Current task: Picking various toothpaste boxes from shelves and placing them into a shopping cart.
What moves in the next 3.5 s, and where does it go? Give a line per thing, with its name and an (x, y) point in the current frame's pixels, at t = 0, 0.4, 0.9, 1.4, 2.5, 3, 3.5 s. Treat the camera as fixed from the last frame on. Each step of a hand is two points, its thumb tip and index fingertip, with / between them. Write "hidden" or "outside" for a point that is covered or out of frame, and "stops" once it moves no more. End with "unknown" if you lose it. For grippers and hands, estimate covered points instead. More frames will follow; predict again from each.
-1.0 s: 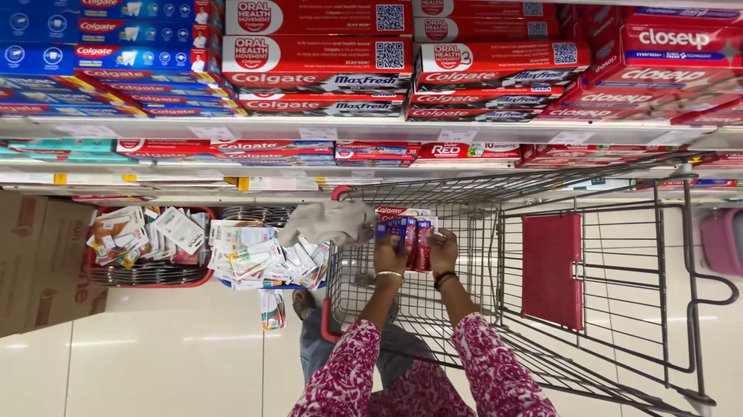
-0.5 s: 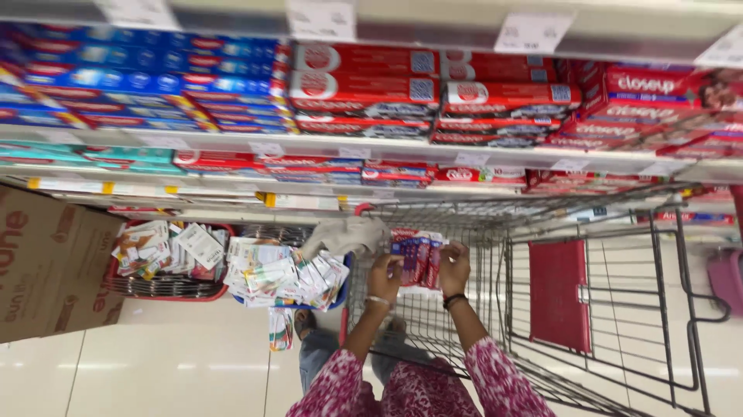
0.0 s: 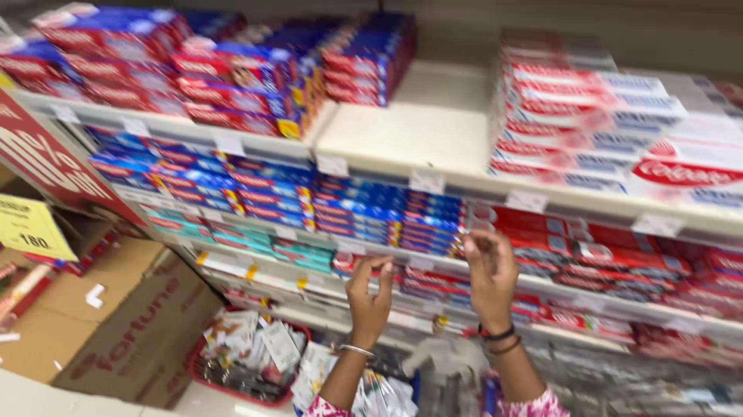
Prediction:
small stack of red and blue toothpaste boxes: (355, 83) (355, 83) (373, 85) (368, 80) outside outside outside
left hand: (387, 264)/(389, 259) (350, 109)/(353, 69) (370, 104)/(367, 67) (369, 93)/(363, 54) outside outside outside
right hand: (469, 244)/(473, 236) (390, 106)/(402, 83) (380, 113)/(404, 95) (394, 106)/(408, 84) outside outside outside

